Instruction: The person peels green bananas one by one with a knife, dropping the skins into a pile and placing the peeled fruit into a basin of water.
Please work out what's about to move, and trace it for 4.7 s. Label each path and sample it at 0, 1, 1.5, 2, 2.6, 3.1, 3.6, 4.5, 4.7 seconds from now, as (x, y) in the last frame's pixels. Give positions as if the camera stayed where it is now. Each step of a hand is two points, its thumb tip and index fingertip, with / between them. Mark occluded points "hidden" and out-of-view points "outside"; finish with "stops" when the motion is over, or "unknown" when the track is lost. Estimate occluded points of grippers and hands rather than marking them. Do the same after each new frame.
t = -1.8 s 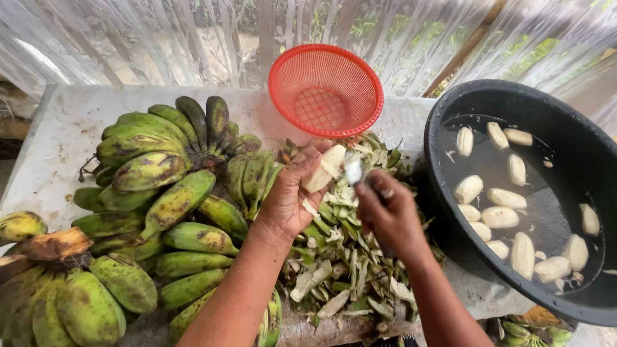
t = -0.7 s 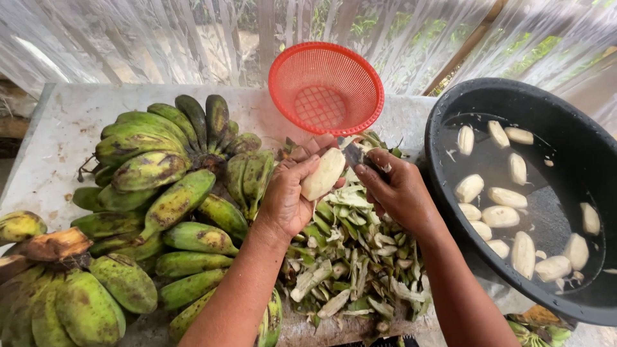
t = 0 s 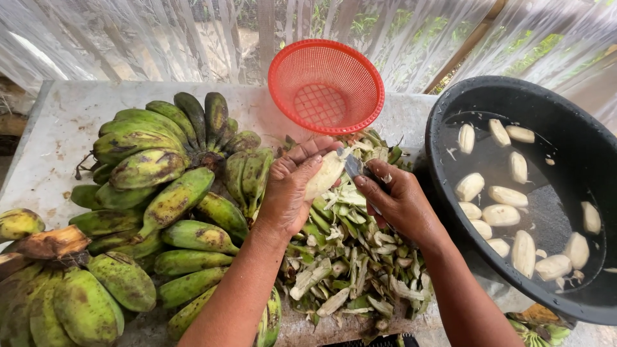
kitchen knife: (358, 171) (349, 173) (349, 173) (356, 165) (334, 198) (352, 164) (324, 205) (344, 181) (348, 168)
peeled banana: (325, 173) (322, 172) (322, 171) (320, 170) (327, 162) (319, 170) (314, 167) (317, 173) (320, 177)
left hand: (320, 158)/(329, 142) (316, 155)/(324, 138) (313, 157)/(322, 134) (310, 157)/(319, 137) (309, 148)/(322, 138) (293, 139)/(327, 136) (290, 136)/(322, 136) (309, 148)/(326, 140) (318, 154)/(331, 144)
right hand: (358, 180)/(357, 184) (350, 185)/(352, 190) (351, 185)/(354, 182) (356, 177)/(357, 179) (339, 208)/(340, 209) (351, 172)/(352, 174) (321, 219)/(329, 215) (349, 193)/(348, 198) (348, 182)/(351, 180)

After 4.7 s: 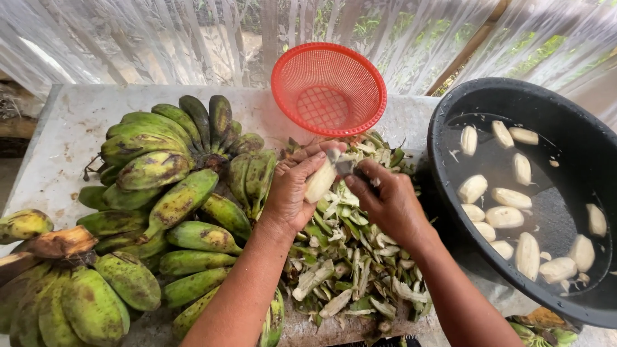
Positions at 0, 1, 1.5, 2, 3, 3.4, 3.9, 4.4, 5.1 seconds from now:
kitchen knife: (348, 169) (326, 198) (351, 165) (331, 202) (351, 174) (355, 164) (333, 190) (371, 162) (364, 170)
peeled banana: (321, 178) (318, 172) (318, 175) (313, 172) (309, 173) (319, 174) (318, 172) (325, 174) (328, 178)
left hand: (318, 155)/(332, 145) (315, 153)/(323, 146) (319, 153)/(325, 140) (308, 149)/(320, 141) (297, 146)/(319, 142) (306, 145)/(333, 145) (294, 142)/(327, 145) (312, 150)/(327, 144) (327, 160)/(328, 156)
right hand: (348, 182)/(351, 181) (330, 209)/(331, 213) (350, 176)/(354, 174) (334, 210)/(335, 214) (355, 186)/(352, 190) (354, 174)/(358, 172) (334, 203)/(342, 201) (371, 173)/(370, 177) (370, 183)/(360, 157)

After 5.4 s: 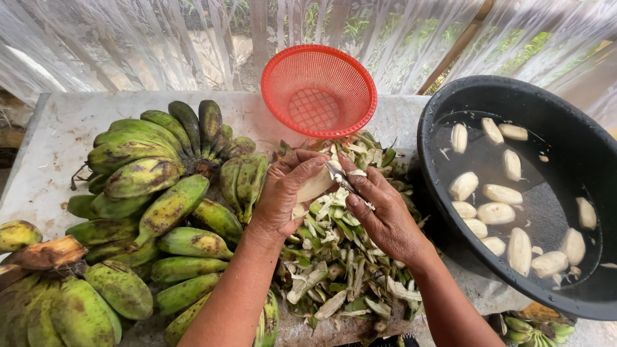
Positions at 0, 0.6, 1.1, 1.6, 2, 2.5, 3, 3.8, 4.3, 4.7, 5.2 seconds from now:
kitchen knife: (345, 180) (370, 183) (377, 183) (339, 187) (373, 167) (336, 189) (332, 185) (336, 195) (375, 205) (362, 193) (362, 189)
peeled banana: (316, 182) (320, 177) (320, 172) (324, 172) (326, 173) (322, 169) (318, 167) (325, 170) (331, 175) (323, 181) (327, 184)
left hand: (315, 161)/(316, 158) (310, 158)/(322, 158) (303, 152)/(329, 153) (317, 163)/(329, 145) (319, 166)/(330, 147) (310, 165)/(324, 140) (306, 163)/(319, 139) (313, 171)/(329, 143) (323, 178)/(328, 143) (310, 161)/(328, 152) (318, 174)/(331, 149)
right hand: (345, 197)/(340, 160) (374, 187)/(365, 168) (373, 192)/(372, 166) (339, 204)/(342, 169) (366, 172)/(368, 148) (344, 205)/(338, 172) (337, 200)/(333, 167) (335, 211)/(336, 174) (380, 181)/(357, 167) (367, 201)/(359, 195) (362, 196)/(363, 184)

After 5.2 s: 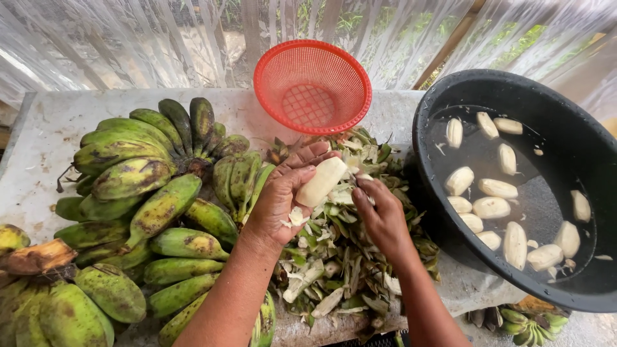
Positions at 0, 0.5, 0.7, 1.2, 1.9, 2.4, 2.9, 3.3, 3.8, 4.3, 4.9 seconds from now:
kitchen knife: (357, 185) (362, 192) (366, 218) (428, 223) (342, 189) (323, 249) (352, 289) (411, 243) (384, 198) (345, 192) (356, 206)
peeled banana: (321, 181) (323, 177) (331, 186) (488, 166) hidden hidden hidden hidden hidden hidden hidden
single green banana: (261, 179) (261, 179) (261, 179) (261, 179) (302, 176) (294, 225) (314, 245) (367, 207) (324, 172) (329, 177) (335, 179)
small cluster of green bananas: (236, 179) (236, 179) (236, 179) (242, 174) (273, 163) (256, 163) (245, 168) (255, 178) (240, 185) stops
left hand: (311, 172)/(324, 146) (311, 165)/(317, 145) (327, 176)/(323, 150) (272, 173)/(247, 132) (284, 170)/(279, 129) (250, 150)/(231, 127) (246, 149)/(221, 129) (259, 155)/(259, 149) (345, 199)/(329, 161) (332, 189)/(321, 169) (322, 178)/(328, 168)
right hand: (356, 192)/(357, 180) (371, 193)/(351, 185) (381, 184)/(357, 185) (478, 163)/(445, 143) (311, 176)/(322, 151) (292, 246)/(322, 225) (313, 269)/(336, 253) (374, 231)/(396, 216) (382, 216)/(360, 198) (346, 206)/(349, 177) (357, 185)/(351, 187)

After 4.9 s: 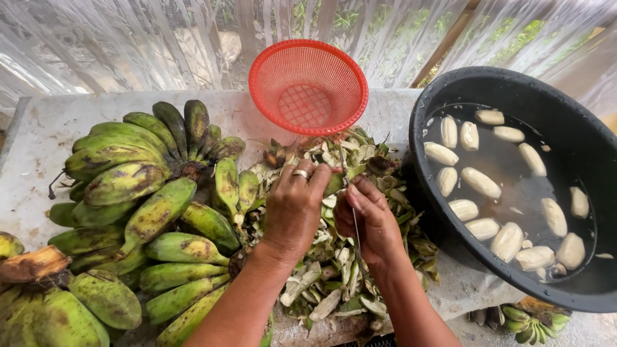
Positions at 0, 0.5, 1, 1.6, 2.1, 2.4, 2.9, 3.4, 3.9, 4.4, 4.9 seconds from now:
kitchen knife: (352, 207) (372, 221) (355, 235) (329, 199) (362, 197) (362, 211) (347, 211) (333, 211) (333, 200) (340, 202) (338, 218)
single green banana: (330, 181) (317, 177) (300, 171) (319, 171) (327, 182) (324, 180) (323, 172) (317, 174) stops
left hand: (317, 179)/(323, 169) (343, 203)/(332, 175) (286, 158)/(298, 156) (297, 159)/(320, 162) (314, 172)/(324, 171) (306, 164)/(324, 168) (302, 158)/(319, 149) (289, 155)/(318, 156) (288, 156)/(311, 143) (289, 155)/(307, 135) (294, 155)/(314, 145)
right hand: (352, 186)/(347, 188) (391, 196)/(357, 185) (357, 208)/(331, 188) (321, 210)/(343, 166) (355, 184)/(350, 164) (369, 183)/(360, 172) (346, 220)/(347, 181) (332, 226)/(333, 194) (336, 210)/(330, 196) (338, 216)/(336, 174) (330, 202)/(327, 172)

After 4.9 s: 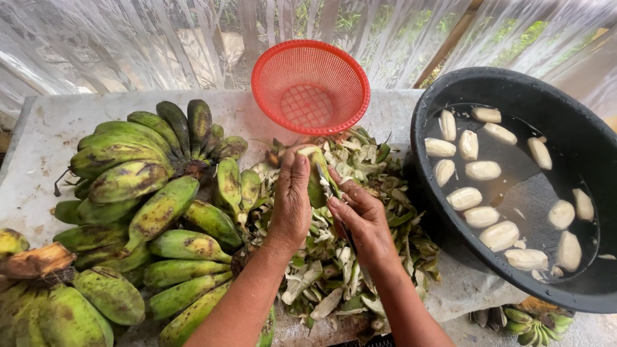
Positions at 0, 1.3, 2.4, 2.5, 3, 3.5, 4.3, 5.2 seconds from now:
kitchen knife: (340, 217) (326, 213) (324, 207) (325, 207) (326, 204) (339, 226) (364, 225) (355, 216)
left hand: (298, 154)/(317, 145) (281, 153)/(306, 154) (286, 152)/(303, 147) (287, 153)/(302, 146) (286, 155)/(300, 146) (293, 157)/(305, 144) (324, 171)/(304, 146) (338, 179)/(330, 150)
right hand: (333, 201)/(330, 171) (325, 228)/(343, 173) (323, 222)/(328, 179) (321, 221)/(329, 178) (328, 216)/(329, 177) (342, 196)/(333, 190) (353, 189)/(360, 154) (357, 185)/(345, 168)

